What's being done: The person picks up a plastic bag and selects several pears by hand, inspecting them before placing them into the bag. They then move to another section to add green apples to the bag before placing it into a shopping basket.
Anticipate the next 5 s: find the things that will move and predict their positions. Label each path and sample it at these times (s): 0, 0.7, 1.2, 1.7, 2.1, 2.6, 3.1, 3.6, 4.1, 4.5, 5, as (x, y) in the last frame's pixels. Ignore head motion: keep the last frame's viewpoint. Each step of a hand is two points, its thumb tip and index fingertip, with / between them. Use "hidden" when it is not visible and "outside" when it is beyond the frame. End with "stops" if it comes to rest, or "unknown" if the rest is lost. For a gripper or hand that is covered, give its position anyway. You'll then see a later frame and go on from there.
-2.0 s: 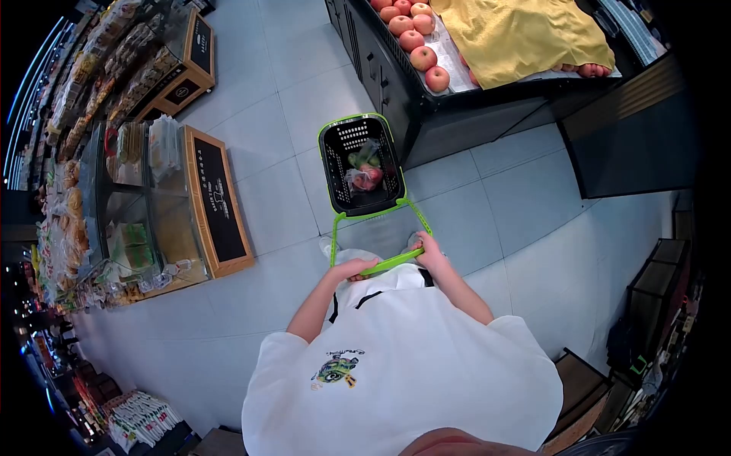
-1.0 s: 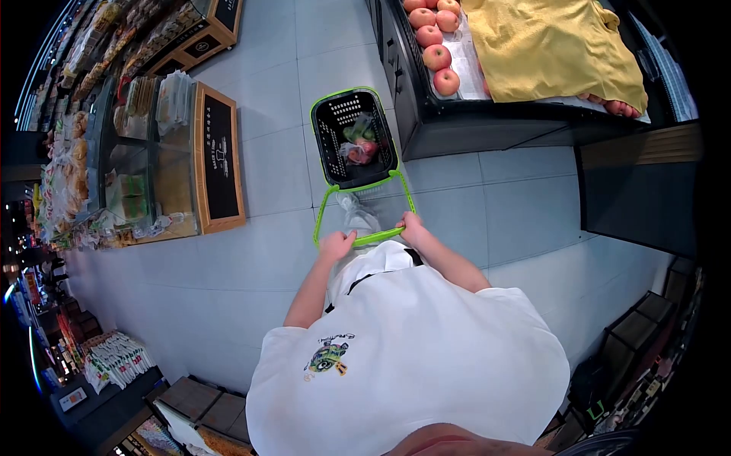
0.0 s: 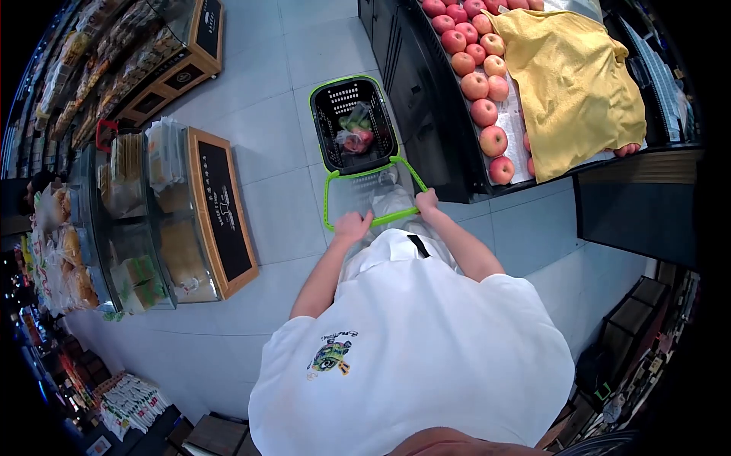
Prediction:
black shopping basket with green handle: (354, 125) (345, 52) (325, 28) (314, 3) outside outside outside outside outside outside outside
left hand: (371, 213)/(360, 226) (310, 111)/(302, 123) (288, 97)/(296, 99) (278, 55)/(287, 58) (280, 30)/(286, 33) (275, 8)/(279, 9) outside outside outside outside outside
right hand: (418, 194)/(424, 191) (397, 107)/(395, 107) (377, 66)/(376, 72) (362, 34)/(362, 39) (358, 10)/(357, 17) outside outside outside outside outside outside

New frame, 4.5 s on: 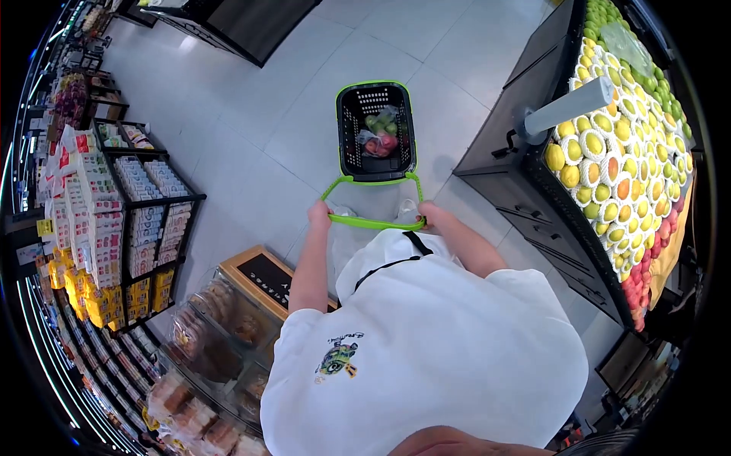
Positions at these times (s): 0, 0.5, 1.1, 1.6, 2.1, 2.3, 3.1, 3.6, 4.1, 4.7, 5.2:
black shopping basket with green handle: (376, 132) (362, 100) (382, 73) (413, 54) (451, 37) (462, 35) (491, 4) outside (529, 2) (531, 7) (510, 21)
left hand: (318, 199)/(324, 202) (296, 141)/(300, 144) (301, 80)/(304, 83) (322, 47)/(323, 48) (360, 36)/(360, 37) (373, 41)/(372, 43) (428, 23)/(418, 24) (484, 29)/(481, 28) (523, 30)/(514, 26) (488, 6)/(491, 5) (483, 3)/(480, 5)
right hand: (418, 208)/(414, 209) (376, 191)/(379, 195) (353, 146)/(354, 149) (370, 127)/(370, 128) (414, 88)/(414, 93) (439, 83)/(438, 90) (483, 48)/(486, 55) (501, 39)/(499, 41) (532, 33)/(527, 34) (548, 27)/(543, 29) (521, 61)/(518, 65)

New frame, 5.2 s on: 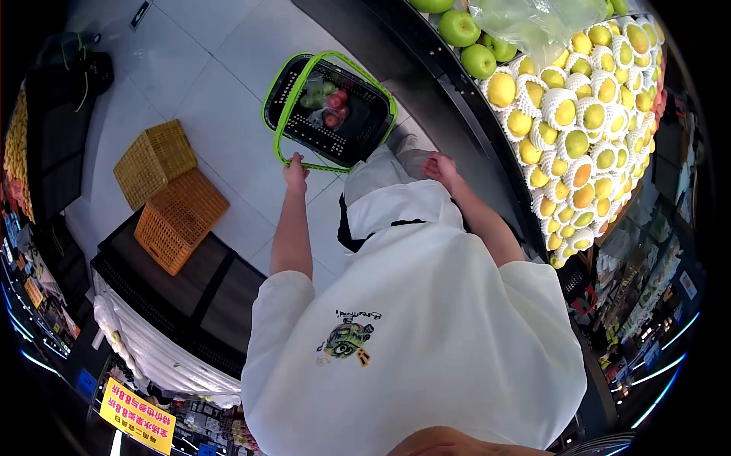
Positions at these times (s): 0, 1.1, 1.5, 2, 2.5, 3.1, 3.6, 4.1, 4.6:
black shopping basket with green handle: (330, 111) (332, 109) (333, 103) (378, 107) stops
clear plastic bag: (535, 21) (535, 21) (535, 21) (535, 21) (535, 21) (548, 6) (561, 133) (569, 151) (549, 95)
left hand: (296, 153)/(300, 157) (286, 132)/(285, 135) (314, 131)/(310, 130) (419, 122)/(419, 124) (457, 132)/(456, 132) (527, 22)/(508, 6) (479, 85)/(478, 71) (546, 76)/(561, 71) (550, 101)/(552, 91)
right hand: (427, 154)/(426, 153) (412, 188)/(409, 187) (417, 184)/(414, 183) (477, 167)/(473, 158) (522, 193)/(518, 180) (541, 175)/(536, 163) (620, 192)/(615, 155) (579, 152)/(588, 140) (556, 116)/(570, 99)

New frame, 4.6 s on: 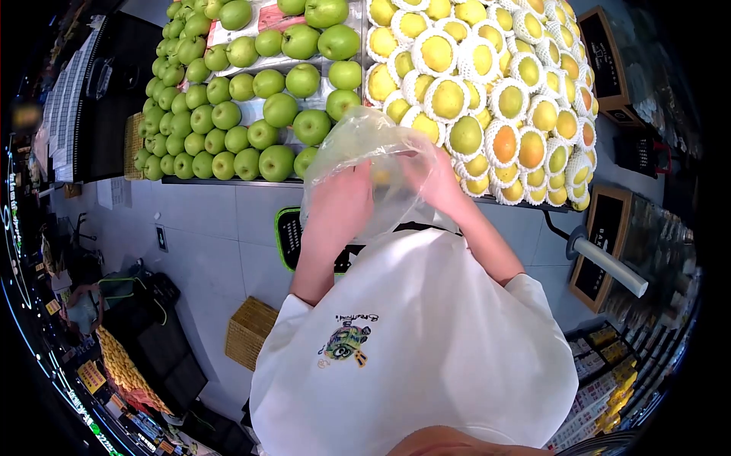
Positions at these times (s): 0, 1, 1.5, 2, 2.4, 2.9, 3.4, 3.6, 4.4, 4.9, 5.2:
clear plastic bag: (371, 173) (338, 180) (360, 179) (346, 181) (358, 163) (350, 133) (345, 130) (336, 134) (342, 126) (339, 114) (334, 112)
left hand: (369, 186)/(367, 171) (353, 151)/(336, 138) (380, 194)/(380, 174) (336, 186)/(323, 143) (345, 174)/(333, 137) (344, 149)/(330, 121) (333, 156)/(332, 112) (336, 146)/(335, 119) (330, 135)/(327, 108) (335, 121)/(337, 84) (333, 126)/(330, 70)
right hand: (403, 166)/(398, 138) (397, 204)/(394, 185) (382, 184)/(374, 167) (373, 194)/(368, 179) (379, 184)/(394, 184) (374, 147)/(358, 129) (368, 129)/(357, 112) (360, 146)/(354, 135) (381, 128)/(377, 106) (363, 143)/(358, 126) (358, 178)/(356, 162)

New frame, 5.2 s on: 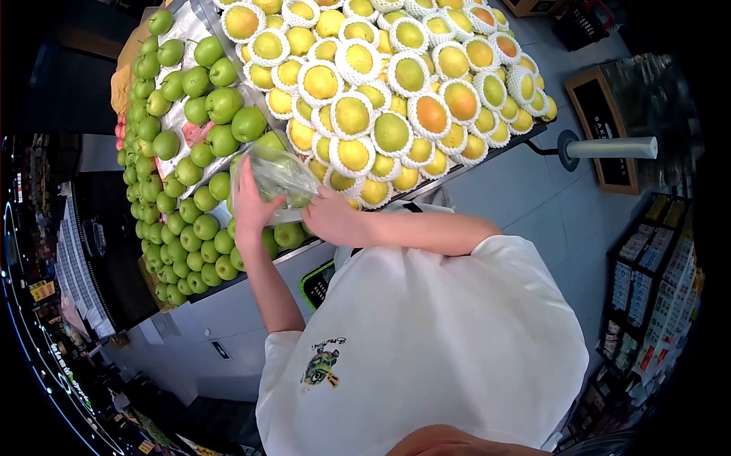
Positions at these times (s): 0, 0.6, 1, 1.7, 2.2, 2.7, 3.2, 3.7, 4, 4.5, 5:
clear plastic bag: (275, 182) (274, 194) stops
yellow pear with orange blush: (460, 101) (460, 101) (460, 101) (460, 100) (458, 100) (480, 96) (485, 115) (462, 135) (440, 141) (400, 162) (363, 192)
left hand: (280, 195)/(248, 154) (267, 187)/(233, 170) (299, 202)/(289, 195) (367, 170)/(365, 168) (459, 133)/(459, 115) (458, 135)/(456, 116) (454, 137)/(455, 116) (454, 138)/(443, 118) (419, 141)/(439, 130) (371, 173)/(398, 151) (380, 210)/(323, 181)
right hand: (325, 224)/(316, 212) (320, 222)/(312, 211) (343, 217)/(328, 209) (464, 109)/(470, 85) (464, 112)/(468, 82) (511, 96)/(493, 81) (509, 110)/(484, 101) (482, 157)/(483, 106) (467, 164)/(468, 117) (430, 173)/(416, 136) (391, 202)/(370, 168)

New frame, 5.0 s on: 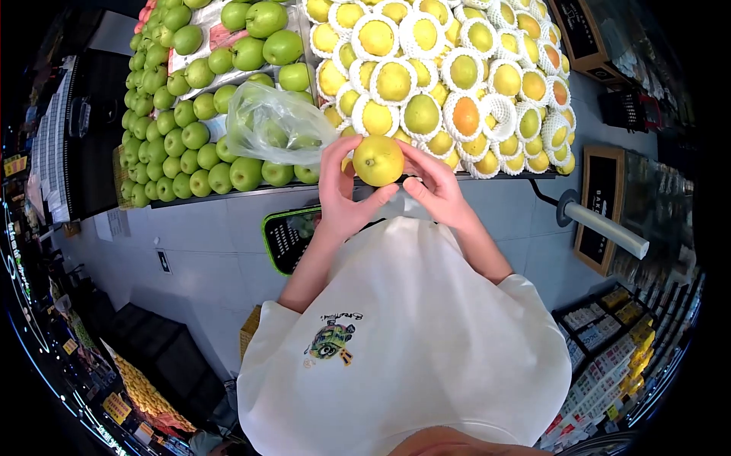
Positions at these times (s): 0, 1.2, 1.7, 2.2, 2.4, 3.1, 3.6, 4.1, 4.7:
clear plastic bag: (278, 125) (278, 143) (285, 145) stops
yellow pear with orange blush: (378, 161) (287, 145) (291, 145) (301, 148) stops
yellow-green pear with orange blush: (466, 115) (466, 115) (466, 115) (465, 115) (463, 114) (476, 133) (485, 134) (518, 150) (514, 152)
white foam fruit net: (464, 116) (464, 116) (464, 116) (464, 116) (464, 116) (470, 125) (478, 128) (470, 131) (487, 124)
left hand: (390, 185)/(348, 135) (300, 158)/(281, 127) (298, 158)/(279, 132) (430, 156)/(424, 139) (462, 175)/(461, 159) (488, 126)/(474, 109) (485, 119)/(478, 111) (457, 103)/(465, 107) (494, 114)/(491, 100)
right hand: (404, 182)/(397, 142) (320, 122)/(319, 106) (393, 154)/(395, 130) (463, 122)/(481, 105) (460, 123)/(482, 104) (474, 149)/(495, 125) (500, 155)/(512, 128) (537, 161)/(520, 131) (548, 174)/(538, 135)

